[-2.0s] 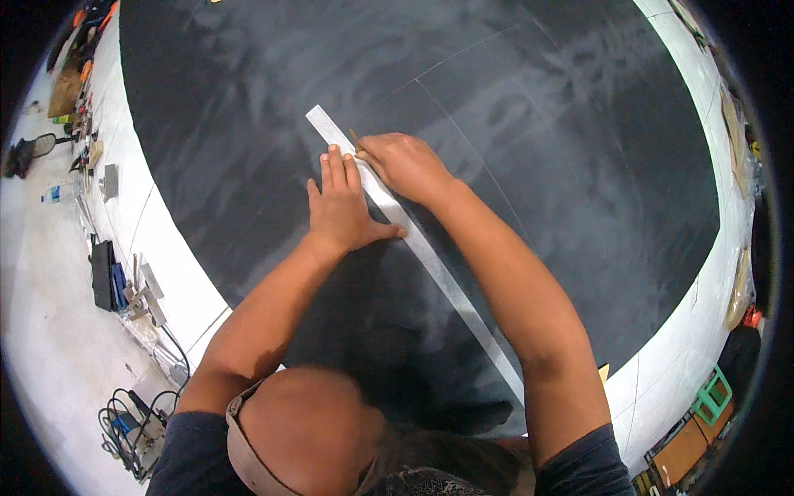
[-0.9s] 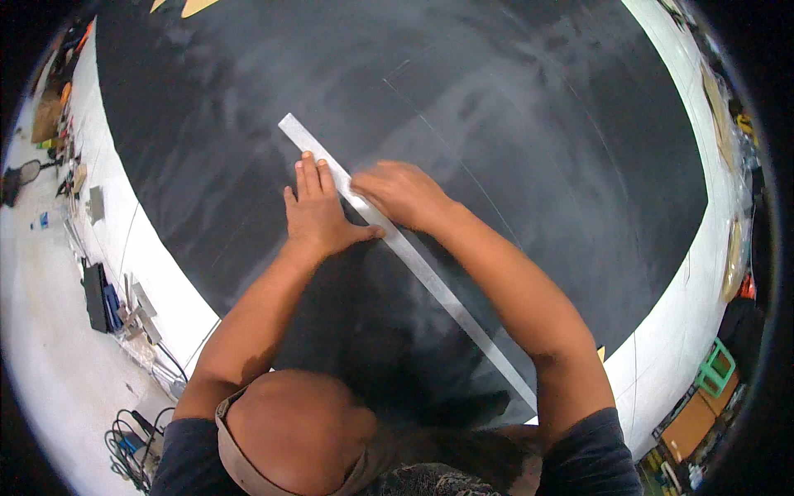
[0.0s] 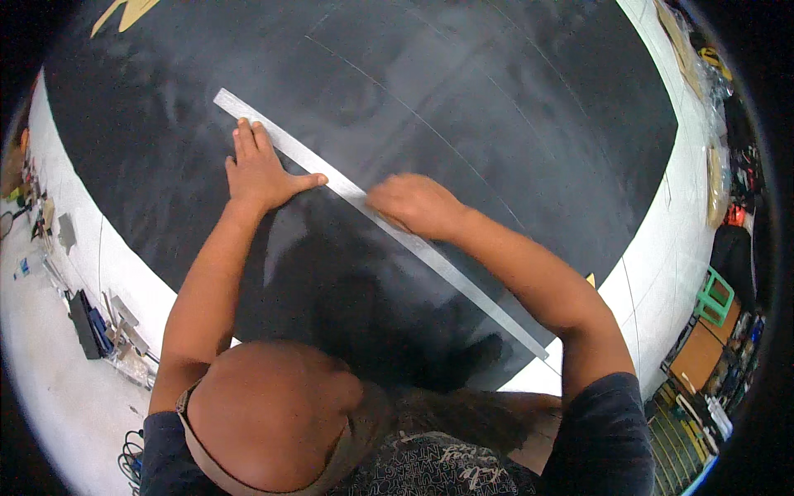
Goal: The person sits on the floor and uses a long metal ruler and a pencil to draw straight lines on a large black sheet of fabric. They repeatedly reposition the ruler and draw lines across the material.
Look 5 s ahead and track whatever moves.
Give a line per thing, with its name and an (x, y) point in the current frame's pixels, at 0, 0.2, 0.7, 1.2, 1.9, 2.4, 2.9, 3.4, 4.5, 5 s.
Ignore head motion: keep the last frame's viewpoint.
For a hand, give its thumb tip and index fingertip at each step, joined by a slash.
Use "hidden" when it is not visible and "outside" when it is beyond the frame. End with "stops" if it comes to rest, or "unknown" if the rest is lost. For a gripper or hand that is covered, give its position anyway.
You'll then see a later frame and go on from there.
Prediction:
long metal ruler: (382, 219) (391, 227) (395, 235) (420, 253) (449, 274) (408, 302) (440, 322) stops
rectangular yellow cardboard template: (591, 280) (591, 280) (591, 280) (591, 280) (591, 280) (591, 280) (591, 345) (583, 334) (581, 329) (574, 321)
thin pencil: hidden hidden hidden (553, 361) (525, 333) (530, 350) hidden hidden hidden hidden
left hand: (321, 181)/(252, 123) (314, 181)/(249, 126) (302, 174)/(243, 121) (297, 165)/(243, 115) (286, 151)/(246, 105) (268, 214)/(231, 176) (276, 329)/(246, 310) (244, 384)/(214, 373) (290, 308)/(245, 249) (296, 347)/(291, 323)
right hand: (385, 213)/(372, 203) (483, 297)/(472, 286) (498, 318)/(492, 306) (550, 371)/(552, 366) (512, 348)/(517, 339) (523, 361)/(525, 353) (575, 279)/(591, 260) (564, 289)/(587, 269) (559, 303)/(583, 292) (451, 377)/(460, 375)

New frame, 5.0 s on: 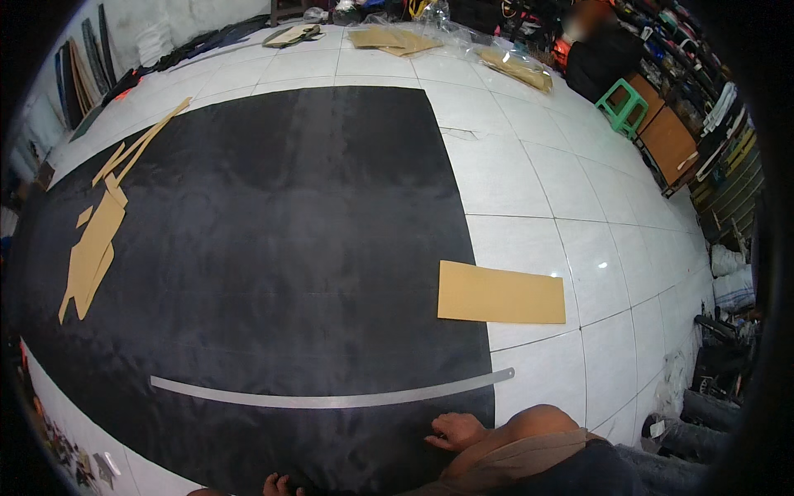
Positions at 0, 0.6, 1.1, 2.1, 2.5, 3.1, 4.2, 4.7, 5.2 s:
rectangular yellow cardboard template: (501, 295) (501, 295) (501, 295) (501, 295) (501, 295) (502, 296) (496, 352) stops
left hand: (293, 493)/(278, 478) (306, 488)/(293, 475) (303, 490)/(291, 476) (306, 492)/(295, 475) (305, 491)/(294, 475) (276, 466)/(261, 449) (237, 406)/(213, 392) stops
right hand: (428, 438)/(439, 431) (425, 438)/(438, 431) (425, 438)/(438, 431) (426, 437)/(437, 431) (425, 438)/(437, 430) (453, 301)/(467, 268) (458, 360)/(455, 329) stops

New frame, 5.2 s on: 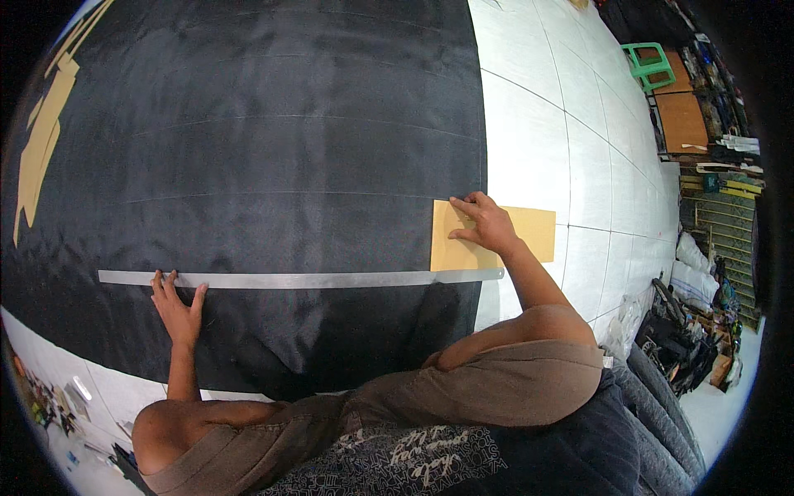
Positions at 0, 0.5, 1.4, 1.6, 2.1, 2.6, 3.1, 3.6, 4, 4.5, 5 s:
long metal ruler: (303, 280) (301, 281) (217, 282) (210, 282) (204, 282) (197, 284) (185, 286) (176, 286) (180, 287) (203, 287) (297, 291)
rectangular yellow cardboard template: (494, 236) (494, 234) (238, 212) (199, 231) (192, 242) (190, 245) (187, 246) (188, 247) (188, 247) (240, 219) (498, 241)
left hand: (200, 286)/(172, 272) (204, 286)/(175, 273) (148, 277)/(128, 276) (148, 280)/(129, 278) (148, 281)/(129, 279) (149, 285)/(131, 283) (151, 288)/(134, 284) (153, 291)/(137, 288) (156, 292)/(139, 287) (150, 287)/(131, 284) (155, 296)/(118, 287)
right hand: (454, 236)/(454, 200) (457, 234)/(457, 198) (186, 172)/(188, 155) (148, 197)/(150, 176) (145, 215)/(144, 191) (144, 222)/(142, 197) (145, 225)/(142, 200) (146, 227)/(142, 202) (148, 226)/(144, 201) (190, 204)/(183, 180) (465, 217)/(468, 198)

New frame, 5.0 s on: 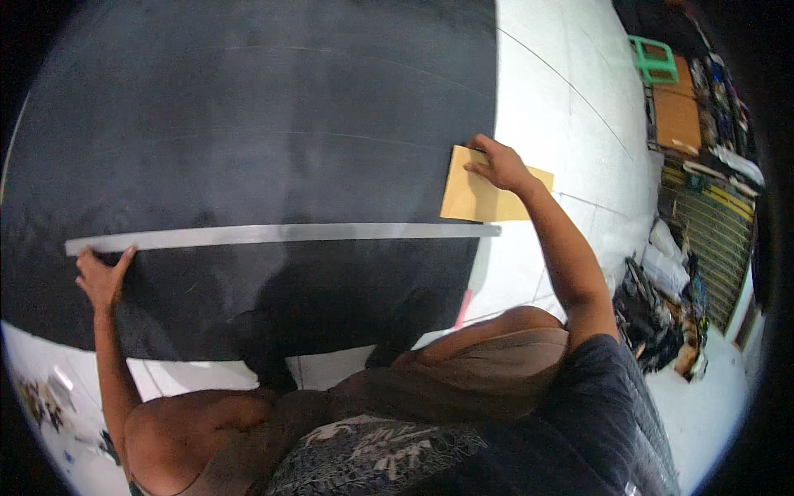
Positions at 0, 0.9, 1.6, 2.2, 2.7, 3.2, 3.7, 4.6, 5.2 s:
long metal ruler: (285, 232) (289, 221) (286, 223) (313, 227) (312, 226) (304, 227) (288, 222) (233, 225) (166, 236)
rectangular yellow cardboard template: (496, 191) (502, 196) (503, 194) (518, 181) stops
thin pencil: hidden hidden hidden (492, 231) (490, 232) (479, 232) (448, 225) (180, 228) (82, 234)
left hand: (125, 251)/(85, 246) (117, 244)/(77, 241) (115, 245)/(75, 243) (118, 246)/(77, 244) (118, 245)/(77, 243) (123, 245)/(80, 243) (121, 243)/(80, 242) (138, 242)/(87, 242) (146, 246)/(92, 244)
right hand: (467, 163)/(472, 144) (463, 175)/(467, 153) (470, 170)/(474, 146) (491, 225)/(483, 220) (482, 227)/(478, 227) (471, 230)/(469, 225) (448, 230)/(442, 223) (180, 233)/(177, 226) (84, 238)/(84, 233)

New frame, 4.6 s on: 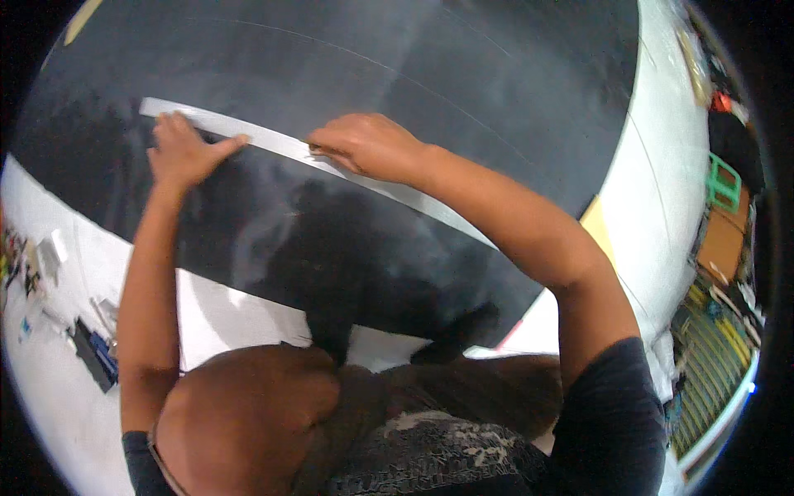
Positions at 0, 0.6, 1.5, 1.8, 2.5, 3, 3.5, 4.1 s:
long metal ruler: (354, 174) (283, 149) (336, 172) (377, 194) (387, 187) (381, 186) (382, 221) (377, 242)
rectangular yellow cardboard template: (597, 229) (597, 229) (597, 229) (597, 229) (597, 229) (597, 229) (597, 229) (591, 250)
thin pencil: (318, 150) (174, 101) hidden hidden hidden hidden hidden hidden
left hand: (239, 141)/(171, 114) (252, 149)/(179, 118) (244, 146)/(172, 118) (235, 145)/(167, 118) (229, 137)/(169, 110) (227, 135)/(164, 111) (226, 168)/(170, 143) (267, 217)/(207, 188)
right hand: (317, 155)/(313, 146) (176, 105)/(176, 100) (408, 200)/(398, 192) (515, 264)/(513, 251) (303, 163)/(297, 154) (541, 288)/(539, 274) (517, 301)/(525, 283) (569, 218)/(594, 197)

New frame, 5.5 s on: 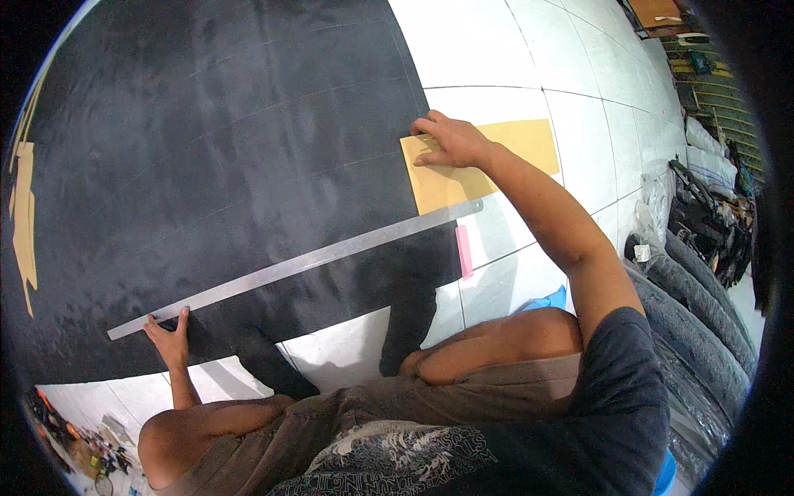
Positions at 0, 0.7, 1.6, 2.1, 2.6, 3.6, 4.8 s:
rectangular yellow cardboard template: (481, 164) (481, 166) (481, 167) (479, 168) (499, 214) (503, 226) (490, 168)
right hand: (418, 163)/(418, 134) (420, 167)/(418, 140) (422, 171)/(418, 141) (422, 167)/(418, 141) (450, 209)/(454, 198) (451, 210)/(454, 200) (429, 154)/(432, 142)

